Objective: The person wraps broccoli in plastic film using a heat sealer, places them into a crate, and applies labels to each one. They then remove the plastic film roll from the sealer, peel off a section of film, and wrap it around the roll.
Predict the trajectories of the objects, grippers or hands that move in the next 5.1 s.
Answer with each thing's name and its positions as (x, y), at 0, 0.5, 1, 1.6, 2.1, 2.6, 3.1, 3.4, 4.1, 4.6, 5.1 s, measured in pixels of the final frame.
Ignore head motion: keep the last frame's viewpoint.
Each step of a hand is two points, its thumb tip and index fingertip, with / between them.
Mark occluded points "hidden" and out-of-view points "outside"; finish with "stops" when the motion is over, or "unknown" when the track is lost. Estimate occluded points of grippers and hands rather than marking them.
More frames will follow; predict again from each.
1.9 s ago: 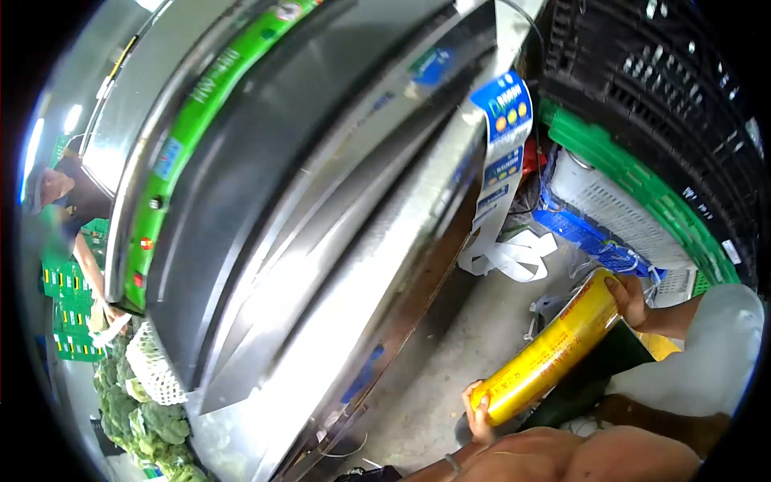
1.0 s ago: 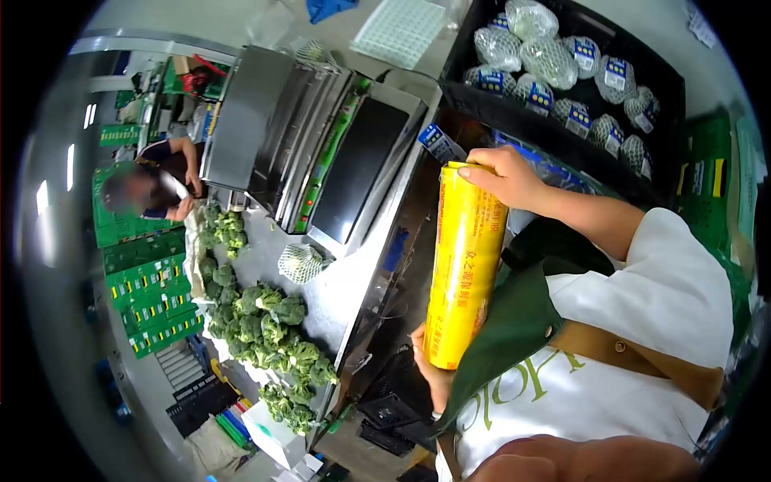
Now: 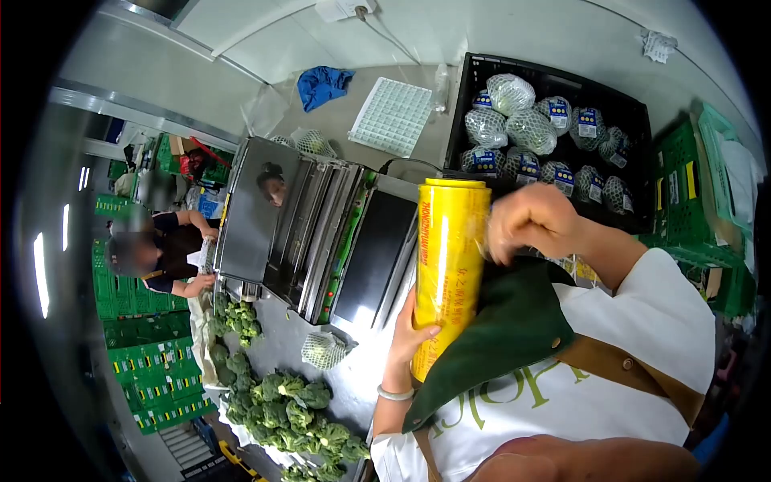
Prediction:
yellow plastic film roll: (449, 272) (351, 272) (320, 256) (303, 237) (300, 242) (292, 249) (325, 301) (330, 299) (351, 294) (352, 286) (360, 279)
left hand: (441, 326)/(430, 279) (344, 311)/(353, 281) (324, 291)/(316, 259) (289, 267)/(319, 246) (287, 276)/(313, 245) (295, 289)/(315, 253) (343, 318)/(343, 283) (338, 316)/(347, 286) (348, 316)/(357, 285) (353, 306)/(359, 277) (388, 292)/(396, 290)
right hand: (507, 237)/(517, 240) (474, 254)/(457, 228) (302, 218)/(323, 180) (317, 254)/(315, 206) (311, 256)/(312, 209) (314, 282)/(299, 219) (349, 292)/(317, 267) (380, 282)/(339, 256) (379, 277)/(353, 266) (380, 257)/(370, 240) (389, 244)/(362, 225)

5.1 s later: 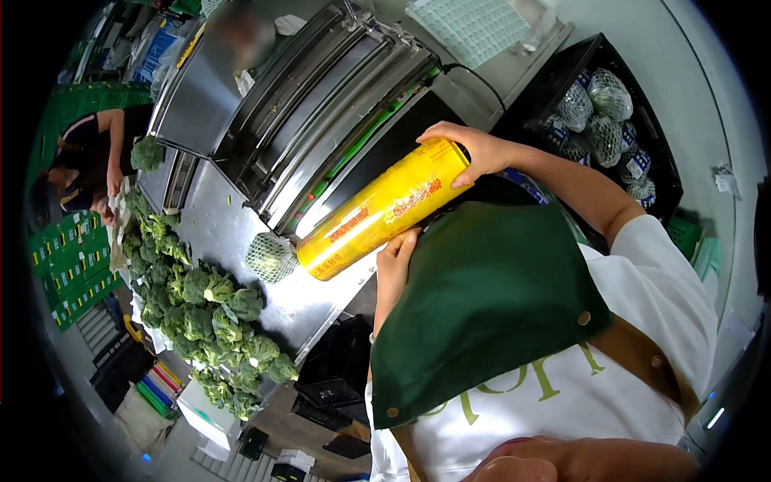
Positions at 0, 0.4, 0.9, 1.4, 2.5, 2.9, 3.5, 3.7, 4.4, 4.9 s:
yellow plastic film roll: (383, 208) (385, 203) (388, 198) (389, 202) (384, 180) (370, 219) (381, 208) stops
left hand: (412, 235)/(417, 231) (424, 199)/(413, 182) (433, 181)/(426, 173) (428, 182)/(424, 174) (414, 180)/(408, 177) (429, 188)/(423, 187) (418, 177)/(414, 171) (425, 182)/(418, 170) (409, 171)/(407, 164) (421, 179)/(403, 160)
right hand: (456, 187)/(422, 141) (459, 181)/(424, 142) (457, 175)/(445, 158) (450, 165)/(440, 158) (436, 168)/(437, 158) (437, 174)/(437, 162) (436, 159)/(440, 151) (443, 161)/(440, 154) (426, 154)/(422, 148) (428, 166)/(412, 151)

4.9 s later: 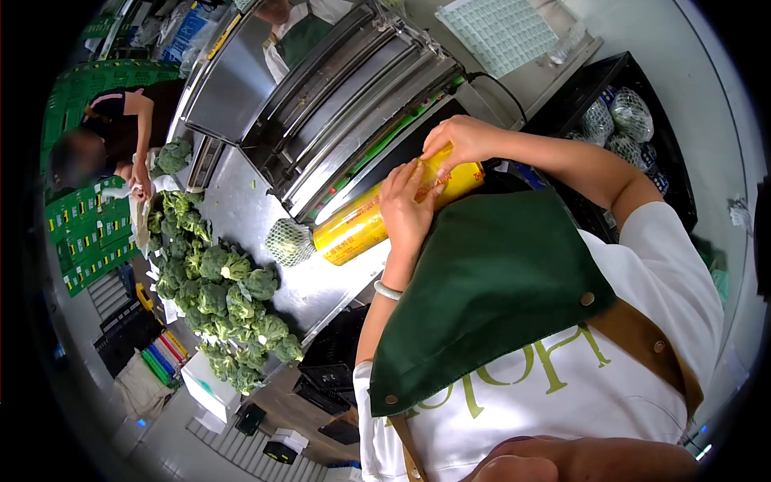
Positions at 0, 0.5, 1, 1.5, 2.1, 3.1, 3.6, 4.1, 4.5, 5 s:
yellow plastic film roll: (396, 208) (396, 209) (391, 212) (390, 213) (391, 206) (396, 207) (394, 209) (389, 216) (389, 216) (388, 222)
left hand: (435, 186)/(421, 167) (420, 180)/(417, 169) (429, 190)/(422, 184) (424, 196)/(421, 192) (419, 202)/(409, 201) (405, 212)/(402, 209) (392, 220)/(394, 216) (383, 227)/(376, 212) (384, 235)/(383, 239) (377, 246)/(363, 240)
right hand: (444, 174)/(430, 157) (453, 176)/(447, 169) (446, 183)/(448, 175) (439, 183)/(436, 175) (431, 179)/(434, 174) (415, 181)/(416, 175) (415, 185)/(407, 176) (399, 195)/(392, 186) (397, 212)/(386, 198) (394, 208)/(387, 202)

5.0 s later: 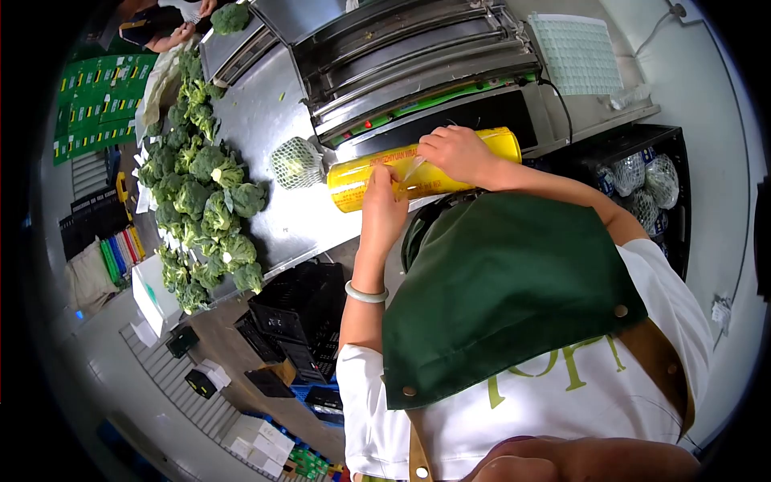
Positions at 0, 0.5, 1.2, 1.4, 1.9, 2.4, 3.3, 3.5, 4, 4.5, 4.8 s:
yellow plastic film roll: (423, 170) (417, 173) (414, 182) (413, 182) (416, 188) (412, 193) (415, 186) stops
left hand: (401, 189)/(392, 177) (380, 196)/(387, 204) (376, 217)/(373, 224) (359, 216)/(365, 226) (340, 252)/(331, 254) (375, 221)/(364, 222) (353, 223)/(345, 219) (351, 229)/(348, 218) (341, 248)/(345, 248) (353, 218)/(334, 216) (333, 210)/(332, 214)
right hand: (433, 159)/(428, 151) (426, 160)/(422, 151) (402, 164)/(403, 163) (401, 165)/(403, 162) (399, 163)/(403, 160) (387, 187)/(387, 180) (383, 184)/(385, 180) (385, 180)/(387, 177) (388, 176)/(389, 173) (381, 183)/(383, 179) (374, 173)/(380, 169)

